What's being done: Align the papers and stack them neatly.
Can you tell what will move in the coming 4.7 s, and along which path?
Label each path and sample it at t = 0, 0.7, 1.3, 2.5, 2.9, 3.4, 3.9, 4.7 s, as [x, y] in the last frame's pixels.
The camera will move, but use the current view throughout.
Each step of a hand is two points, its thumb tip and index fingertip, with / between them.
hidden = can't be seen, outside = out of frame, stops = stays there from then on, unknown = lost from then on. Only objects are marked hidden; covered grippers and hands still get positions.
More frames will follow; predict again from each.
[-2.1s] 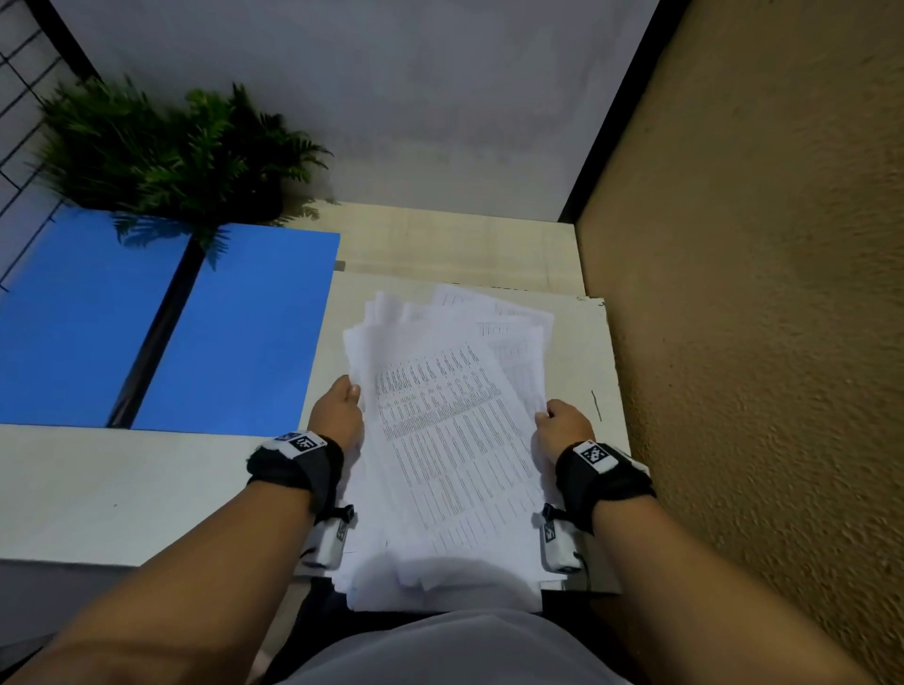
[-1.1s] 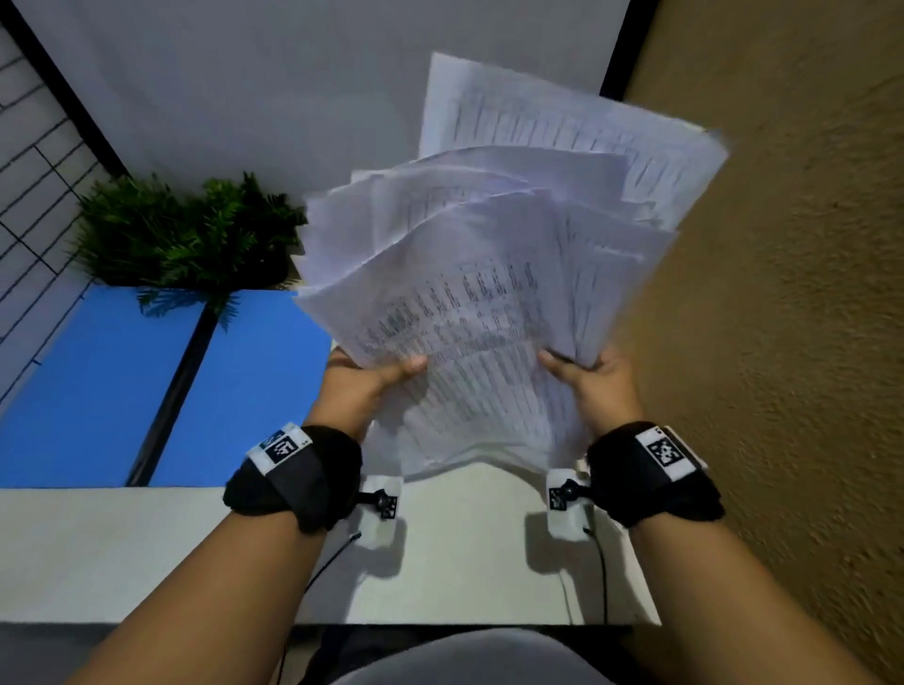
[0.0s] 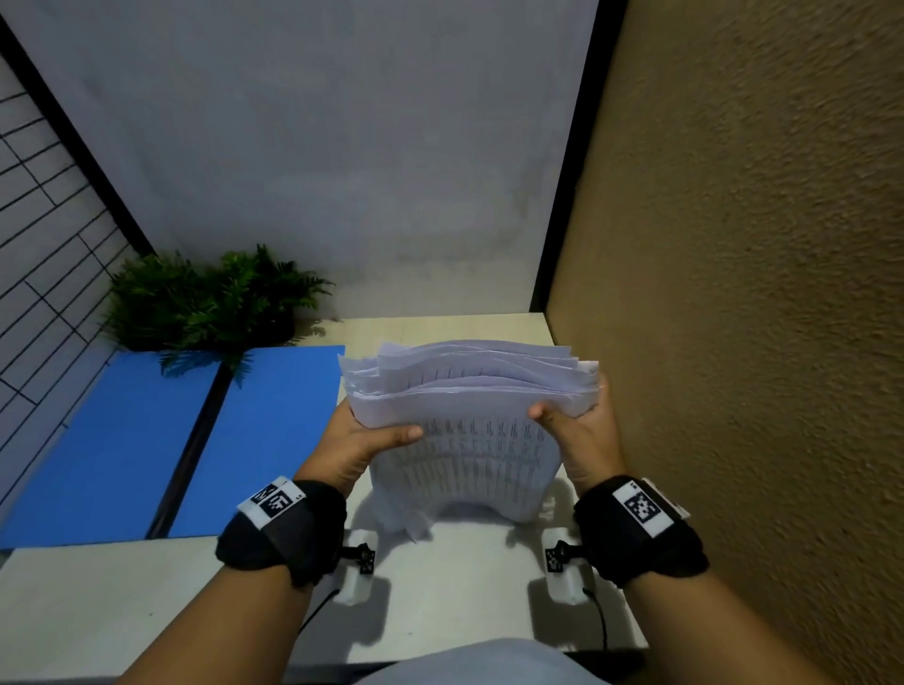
stack of printed white papers: [469, 427] [466, 428] [461, 420] [456, 410] [461, 410] [455, 395] [445, 401] [450, 392]
left hand: [426, 437]/[411, 375] [390, 352]/[382, 338] [376, 354]/[378, 331] [427, 409]/[387, 348] [426, 408]/[389, 352] [425, 357]/[395, 336] [433, 399]/[376, 337] [436, 394]/[387, 333]
right hand: [525, 413]/[557, 359] [559, 365]/[555, 363] [526, 387]/[536, 353] [505, 392]/[550, 337] [495, 409]/[545, 363] [493, 370]/[530, 337] [493, 361]/[507, 340] [496, 360]/[524, 327]

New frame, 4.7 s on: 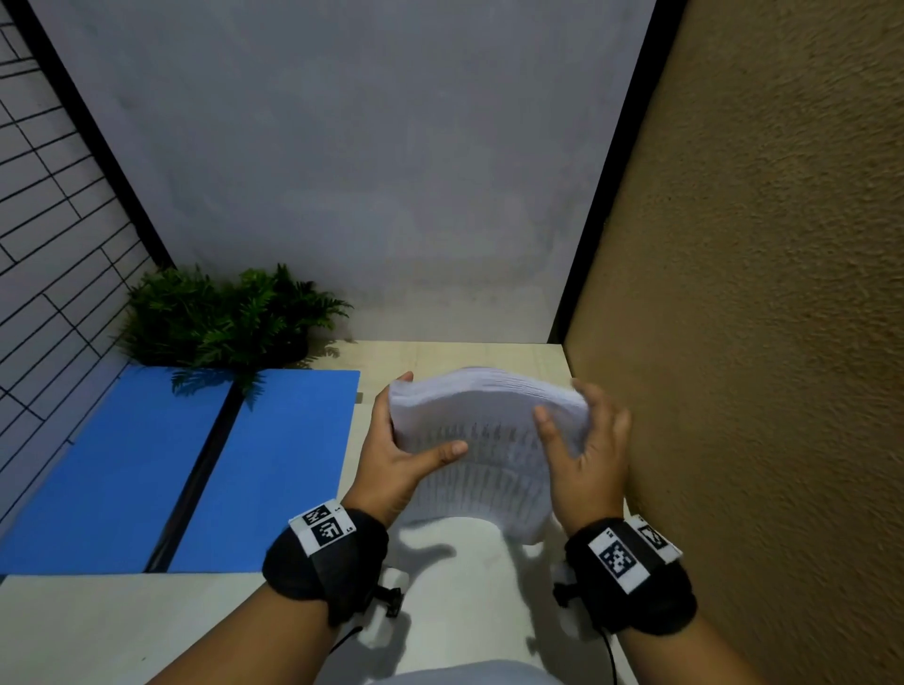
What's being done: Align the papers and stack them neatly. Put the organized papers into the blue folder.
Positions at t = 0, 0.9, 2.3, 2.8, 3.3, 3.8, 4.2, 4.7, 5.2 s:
stack of printed white papers: [480, 449] [483, 439] [478, 462] [481, 493] [478, 498] [472, 496] [458, 425] [468, 443] [434, 417]
left hand: [466, 451]/[414, 377] [454, 407]/[429, 387] [382, 453]/[379, 432] [403, 482]/[383, 458] [405, 505]/[386, 472] [401, 492]/[391, 485] [379, 423]/[354, 409] [437, 430]/[418, 398] [394, 434]/[389, 416]
right hand: [534, 420]/[562, 382] [521, 425]/[542, 401] [553, 471]/[574, 446] [563, 500]/[577, 478] [563, 510]/[600, 459] [491, 488]/[478, 476] [524, 423]/[524, 423] [504, 426]/[530, 399] [477, 462]/[481, 434]

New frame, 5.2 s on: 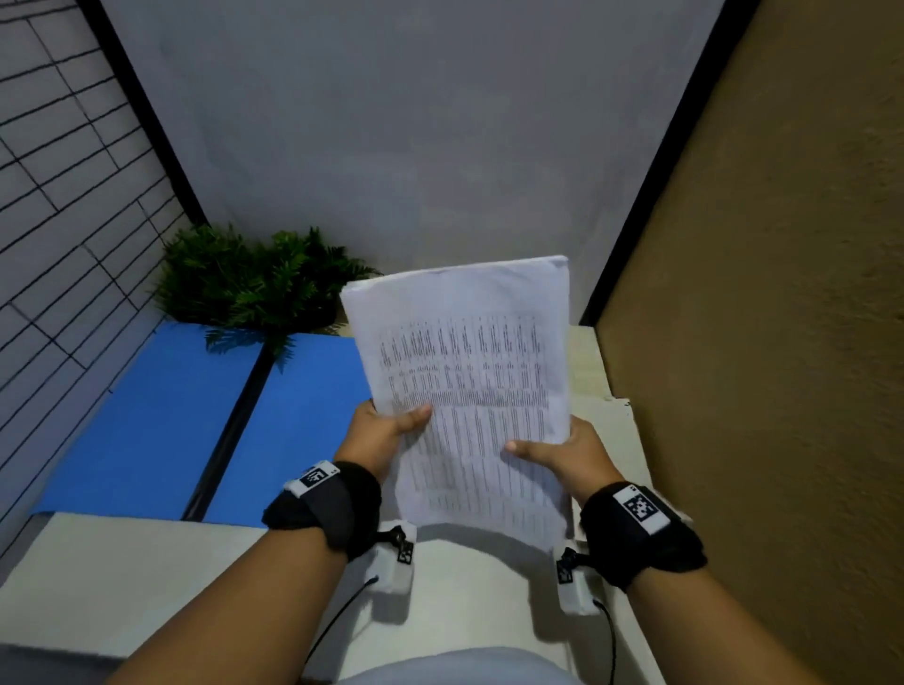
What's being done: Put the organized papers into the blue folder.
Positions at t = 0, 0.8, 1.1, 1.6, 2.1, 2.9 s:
stack of printed white papers: [470, 395] [372, 429] [348, 455] [332, 464] [333, 474] hidden
blue folder with black spine: [236, 421] [238, 429] [252, 473] [265, 477] [206, 474] [290, 484]
left hand: [428, 409]/[423, 390] [224, 506]/[213, 506] [241, 565]/[223, 563] [117, 533]/[82, 533] [159, 462]/[164, 441] [230, 508]/[221, 479]
right hand: [513, 444]/[518, 416] [398, 473]/[401, 457] [375, 493]/[381, 477] [352, 492]/[390, 467] [356, 504]/[401, 478] [343, 490]/[354, 491]

